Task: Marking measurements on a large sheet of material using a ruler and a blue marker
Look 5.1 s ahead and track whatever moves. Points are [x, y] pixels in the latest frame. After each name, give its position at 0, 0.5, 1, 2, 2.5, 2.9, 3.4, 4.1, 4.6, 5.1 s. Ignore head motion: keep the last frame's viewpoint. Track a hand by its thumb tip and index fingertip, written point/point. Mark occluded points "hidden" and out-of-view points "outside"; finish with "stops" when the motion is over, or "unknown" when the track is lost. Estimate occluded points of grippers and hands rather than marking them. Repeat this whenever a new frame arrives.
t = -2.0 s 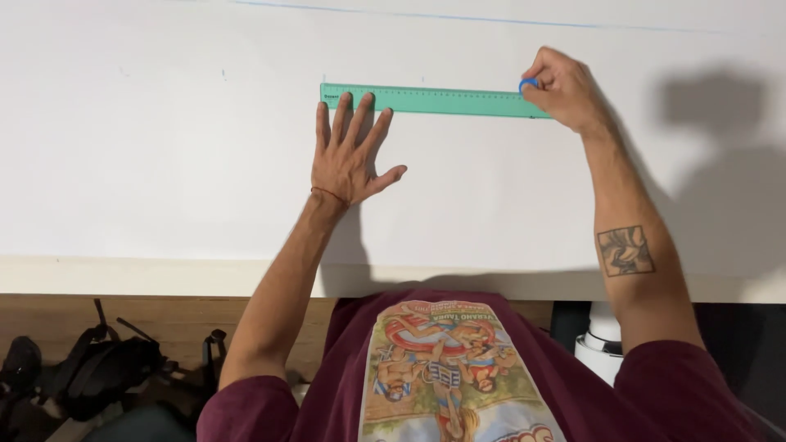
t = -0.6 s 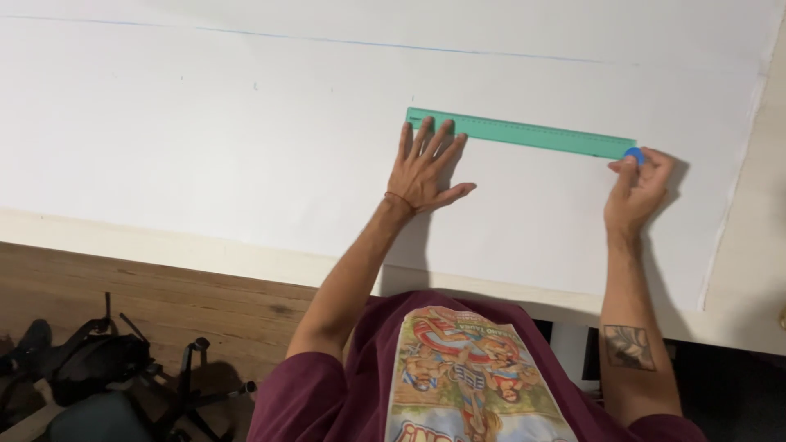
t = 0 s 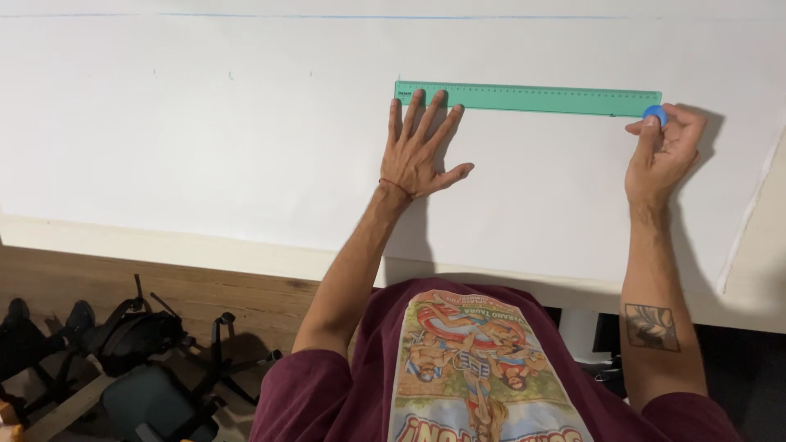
round blue marking chalk: [655, 115] [510, 79] [508, 75] [507, 77] [601, 53] [611, 82] [612, 81] [613, 74] [613, 80] [647, 88]
right hand: [657, 118]/[664, 110] [507, 78]/[512, 76] [505, 76]/[509, 72] [502, 80]/[506, 77] [601, 59]/[610, 44] [609, 85]/[614, 78] [612, 85]/[615, 78] [613, 79]/[615, 73] [610, 86]/[613, 78] [653, 79]/[671, 88]

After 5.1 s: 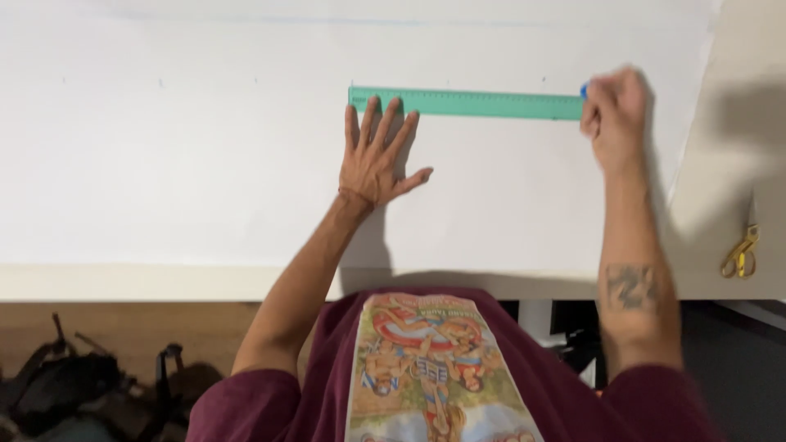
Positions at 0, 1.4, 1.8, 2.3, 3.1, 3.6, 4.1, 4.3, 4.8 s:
green plastic ruler: [468, 104] [670, 108] [666, 96] [667, 93] [669, 91] [673, 92] [670, 102] [669, 108] [662, 117]
round blue marking chalk: [585, 91] hidden [771, 123] [730, 89] [641, 79] [646, 75] [643, 87] [642, 89] [725, 71]
left hand: [434, 172]/[415, 113] [605, 167]/[598, 116] [600, 158]/[596, 107] [603, 159]/[596, 104] [607, 157]/[603, 103] [609, 157]/[606, 104] [607, 161]/[604, 112] [606, 163]/[604, 116] [598, 169]/[594, 125]
right hand: [589, 83]/[605, 91] [780, 169]/[756, 176] [771, 124]/[776, 123] [729, 93]/[742, 84] [642, 82]/[640, 74] [642, 80]/[640, 73] [639, 83]/[638, 77] [637, 84]/[638, 78] [723, 69]/[727, 65]

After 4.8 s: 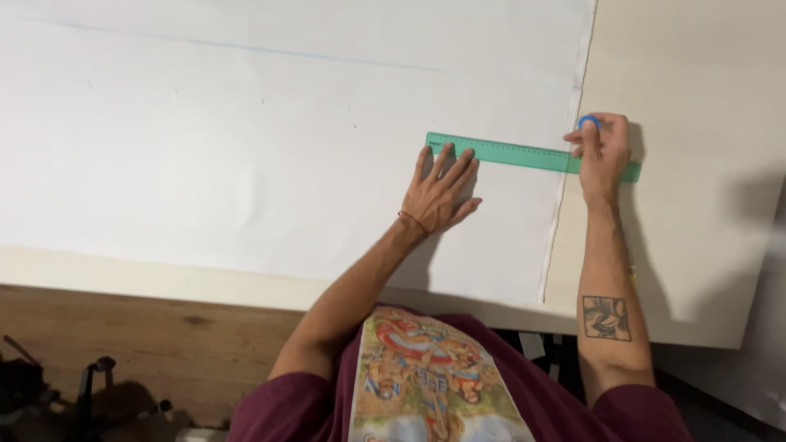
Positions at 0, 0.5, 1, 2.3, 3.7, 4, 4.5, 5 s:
green plastic ruler: [532, 157] [410, 206] [195, 238] outside outside stops
round blue marking chalk: [588, 123] [500, 225] [292, 254] outside outside outside outside outside
left hand: [482, 201]/[477, 161] [373, 240]/[361, 202] [173, 273]/[144, 248] outside outside outside outside outside
right hand: [585, 120]/[590, 117] [496, 222]/[498, 213] [283, 254]/[289, 247] outside outside outside outside outside

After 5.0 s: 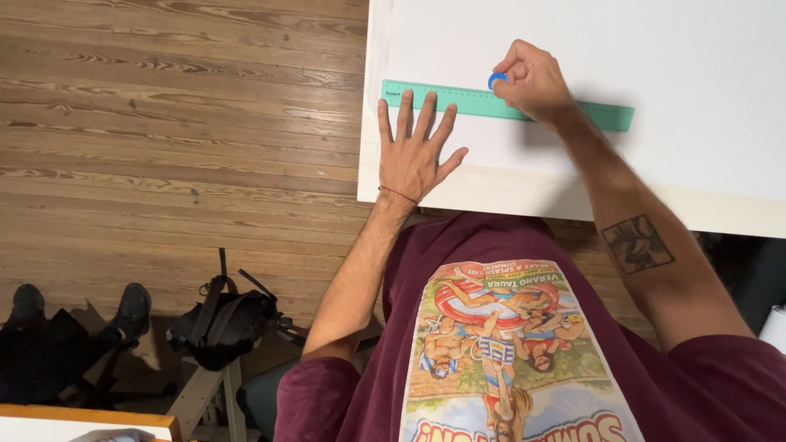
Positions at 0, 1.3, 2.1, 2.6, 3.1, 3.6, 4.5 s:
green plastic ruler: [507, 106] [507, 104] [502, 103] [505, 100] [509, 106] [677, 127] [698, 119]
round blue marking chalk: [497, 81] [597, 93] [591, 94] [593, 85] [642, 111] outside [784, 105]
left hand: [469, 146]/[454, 104] [468, 147]/[455, 105] [467, 145]/[455, 101] [466, 146]/[455, 100] [468, 147]/[458, 108] [622, 174]/[624, 129] [640, 173]/[641, 123]
right hand: [499, 88]/[500, 78] [596, 97]/[603, 91] [588, 95]/[597, 92] [586, 92]/[594, 87] [639, 112]/[648, 110] outside [780, 113]/outside

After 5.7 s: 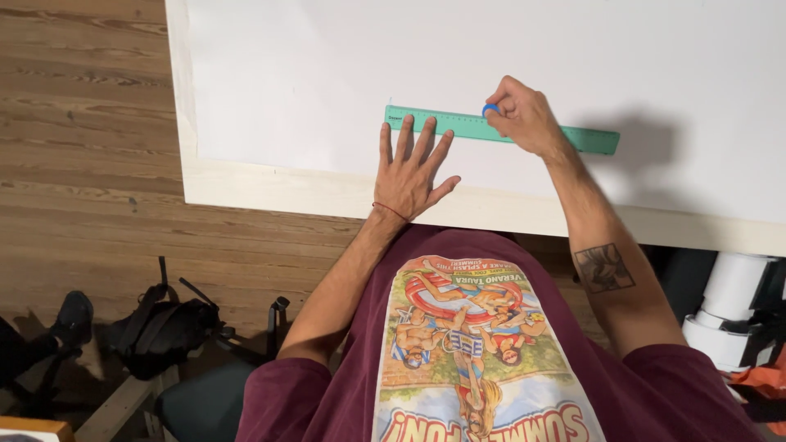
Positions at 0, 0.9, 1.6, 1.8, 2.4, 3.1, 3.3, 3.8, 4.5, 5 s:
green plastic ruler: [501, 130] [502, 128] [496, 127] [493, 128] [492, 127] [493, 124] [491, 125] [498, 131] [662, 142] [672, 142]
round blue marking chalk: [491, 110] [496, 97] [575, 114] [577, 116] [573, 117] [573, 110] [572, 114] [614, 101] [748, 152] [752, 155]
left hand: [462, 178]/[452, 132] [462, 177]/[452, 131] [456, 179]/[446, 129] [455, 177]/[446, 129] [455, 176]/[445, 128] [454, 173]/[445, 125] [453, 172]/[444, 124] [453, 175]/[448, 133] [617, 196]/[615, 149] [615, 194]/[616, 147]
right hand: [489, 112]/[495, 109] [496, 99]/[500, 95] [571, 117]/[580, 112] [575, 121]/[580, 116] [572, 122]/[575, 116] [569, 120]/[572, 114] [568, 119]/[572, 114] [608, 102]/[621, 96] [740, 151]/[753, 145] [745, 157]/[756, 151]

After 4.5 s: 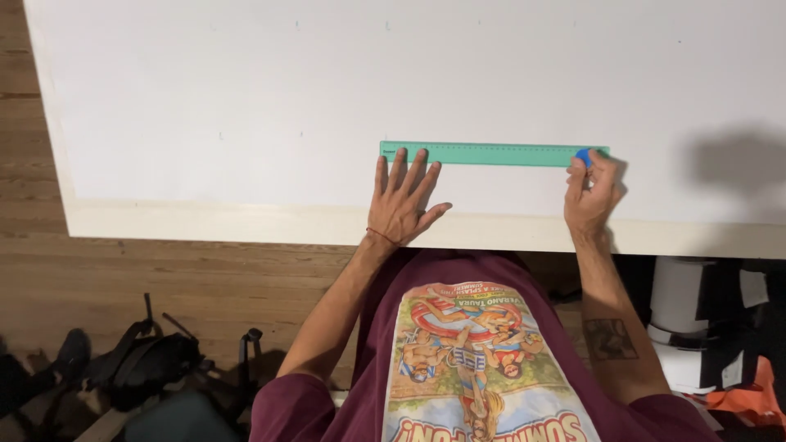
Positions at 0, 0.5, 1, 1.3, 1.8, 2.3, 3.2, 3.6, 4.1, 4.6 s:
round blue marking chalk: [586, 156] [585, 158] [487, 136] [485, 138] [486, 133] [484, 137] [488, 124] [539, 97] [598, 135] [645, 166]
right hand: [579, 156]/[589, 149] [580, 161]/[589, 154] [487, 138]/[486, 128] [483, 141]/[482, 131] [483, 140]/[481, 130] [484, 139]/[482, 130] [482, 133]/[483, 129] [539, 91]/[551, 93] [648, 157]/[652, 162] [630, 171]/[617, 202]

